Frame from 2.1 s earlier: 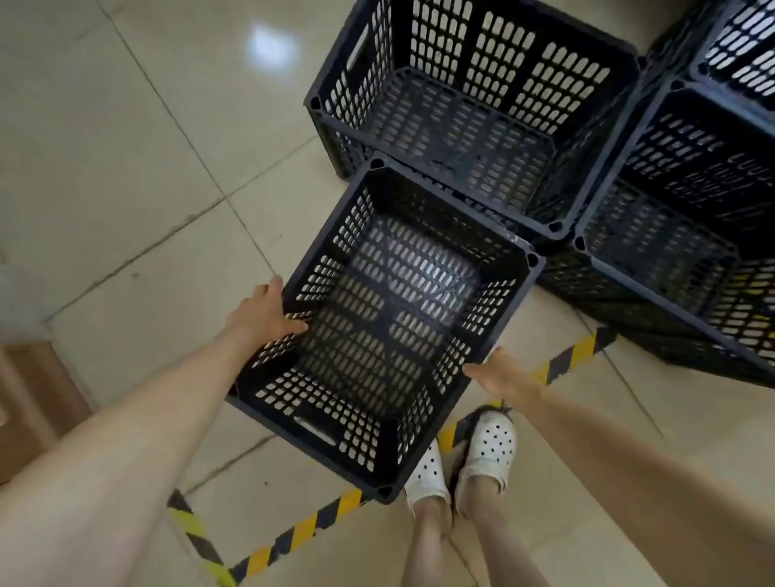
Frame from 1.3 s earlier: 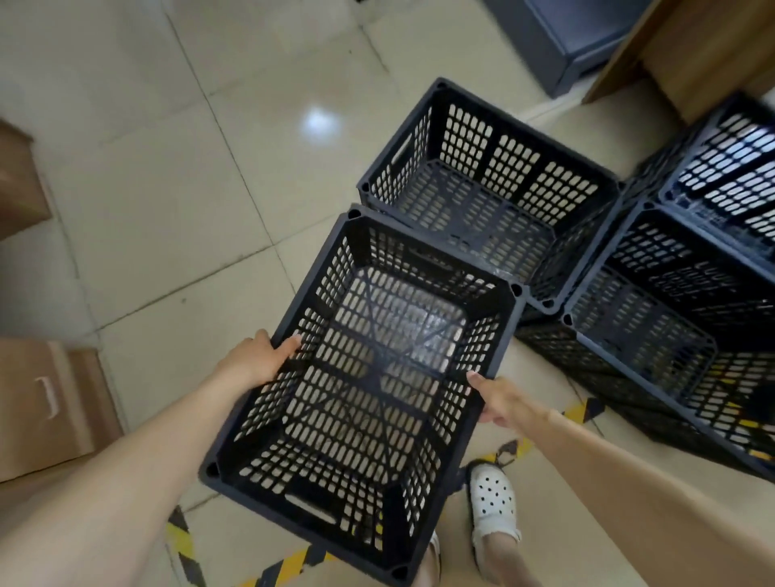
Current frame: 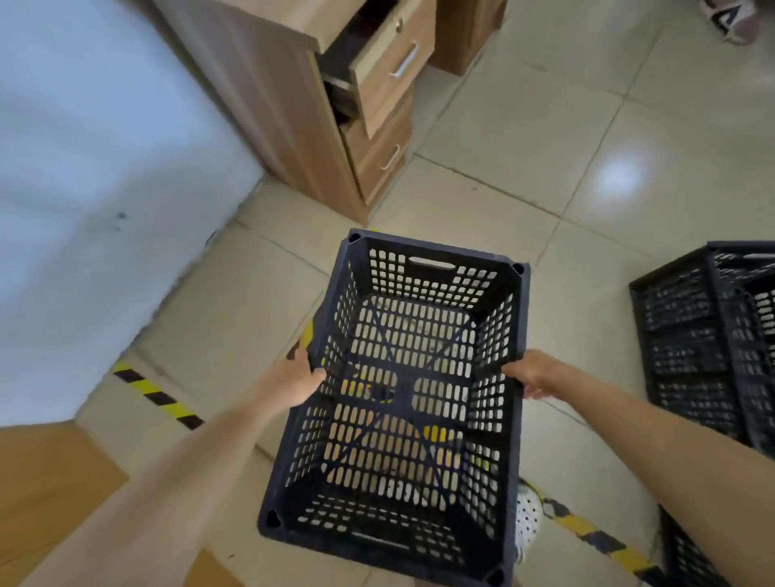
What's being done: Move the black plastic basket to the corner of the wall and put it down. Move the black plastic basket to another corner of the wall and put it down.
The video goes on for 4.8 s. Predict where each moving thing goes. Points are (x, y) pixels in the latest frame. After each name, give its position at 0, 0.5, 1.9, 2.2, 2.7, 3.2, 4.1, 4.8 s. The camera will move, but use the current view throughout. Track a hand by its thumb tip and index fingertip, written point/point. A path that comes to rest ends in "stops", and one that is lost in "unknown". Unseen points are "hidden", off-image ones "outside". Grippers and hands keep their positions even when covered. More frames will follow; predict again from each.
black plastic basket: (402, 402) (259, 377) (120, 248) (114, 252) (156, 259) (141, 253) stops
left hand: (321, 363)/(300, 354) (190, 397)/(179, 399) (95, 322)/(102, 335) (94, 324)/(98, 335) (137, 317)/(141, 325) (123, 292)/(116, 302) outside outside
right hand: (504, 371)/(510, 380) (356, 318)/(367, 327) (184, 190)/(191, 191) (169, 200)/(175, 200) (199, 218)/(205, 221) (168, 225)/(178, 218) outside outside

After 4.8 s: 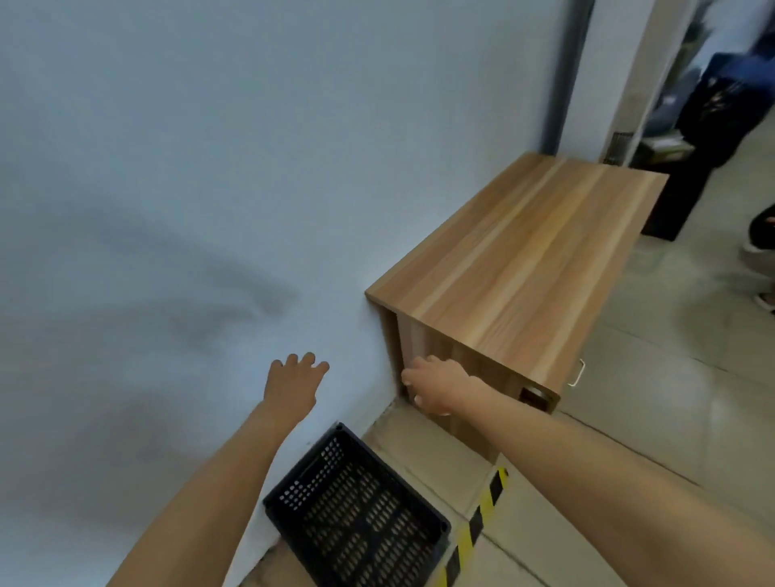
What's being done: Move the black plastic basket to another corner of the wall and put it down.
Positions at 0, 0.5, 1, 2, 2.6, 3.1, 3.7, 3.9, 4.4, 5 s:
left hand: (306, 388)/(323, 361) (684, 403)/(702, 386) outside outside outside outside outside outside outside outside
right hand: (420, 392)/(409, 376) outside outside unknown

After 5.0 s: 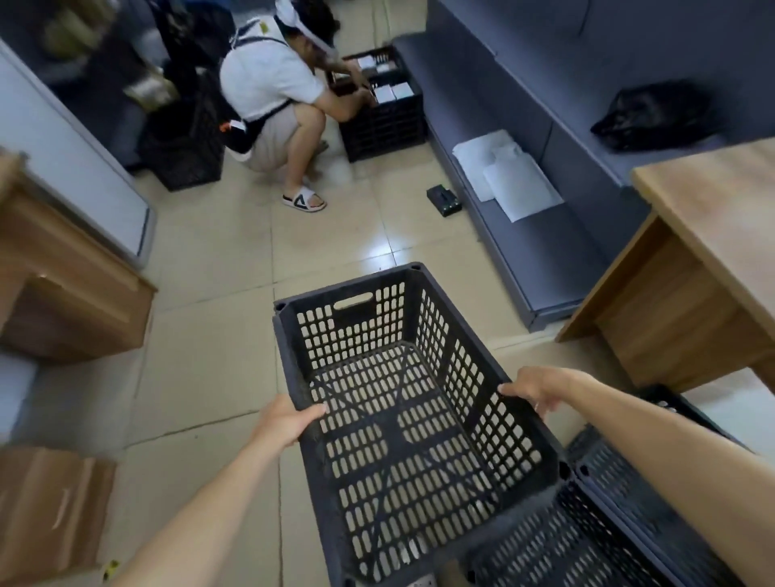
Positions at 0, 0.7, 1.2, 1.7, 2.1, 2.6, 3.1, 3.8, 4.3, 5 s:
black plastic basket: (406, 430) (279, 558) outside outside outside outside outside outside outside outside
left hand: (327, 403)/(313, 408) outside outside unknown
right hand: (499, 387)/(512, 400) (357, 479)/(416, 447) outside outside outside outside outside outside outside outside

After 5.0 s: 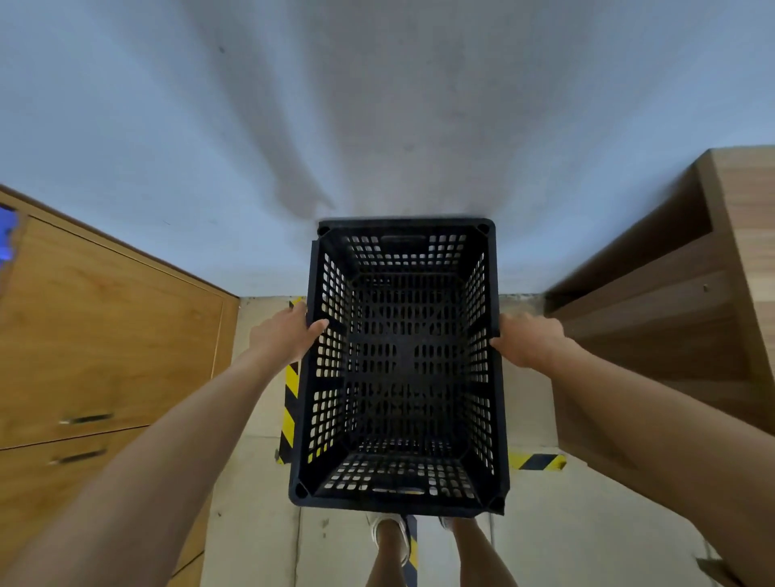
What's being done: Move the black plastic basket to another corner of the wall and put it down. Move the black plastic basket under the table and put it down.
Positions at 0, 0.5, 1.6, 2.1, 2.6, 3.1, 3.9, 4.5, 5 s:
black plastic basket: (403, 363) (418, 375) stops
left hand: (326, 316)/(302, 305) (339, 319)/(350, 272) outside unknown
right hand: (490, 334)/(503, 325) (500, 320)/(504, 298) outside unknown

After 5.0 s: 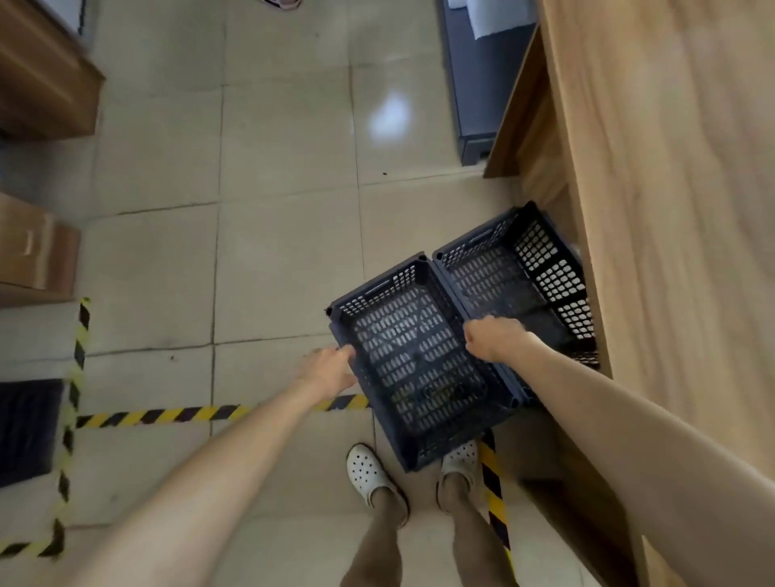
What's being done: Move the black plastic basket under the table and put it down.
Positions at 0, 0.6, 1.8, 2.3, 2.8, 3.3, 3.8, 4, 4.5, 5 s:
black plastic basket: (418, 361) (420, 357) (384, 378) (363, 388) (190, 404) outside outside outside outside outside
left hand: (355, 372)/(352, 353) (376, 373)/(351, 381) (332, 393)/(320, 412) (273, 382)/(264, 411) outside outside outside outside unknown
right hand: (471, 337)/(473, 337) (467, 350)/(472, 346) (424, 366)/(436, 362) (395, 354)/(398, 358) (161, 313)/(199, 288) outside outside outside outside outside

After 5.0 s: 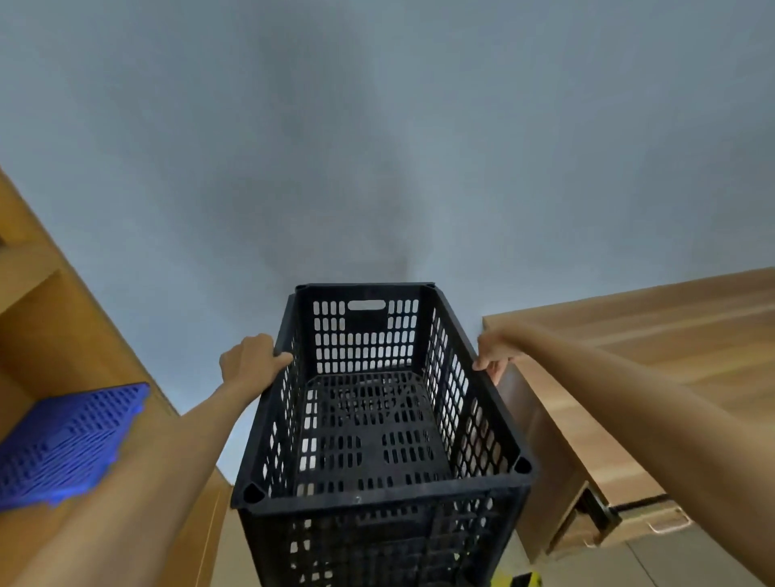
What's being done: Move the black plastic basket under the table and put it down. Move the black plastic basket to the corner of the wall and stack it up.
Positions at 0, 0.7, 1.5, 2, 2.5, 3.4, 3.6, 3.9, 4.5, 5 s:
black plastic basket: (378, 430) (367, 384) (364, 391) (372, 390) (384, 381) hidden hidden hidden hidden hidden
left hand: (283, 354)/(265, 364) (306, 370)/(292, 374) (301, 373)/(287, 381) (308, 386)/(293, 374) (421, 327)/(417, 307) (668, 495)/(709, 493) outside unknown
right hand: (474, 369)/(484, 374) (440, 372)/(444, 372) (440, 372)/(439, 364) (433, 374)/(437, 368) (524, 353)/(522, 350) outside outside unknown

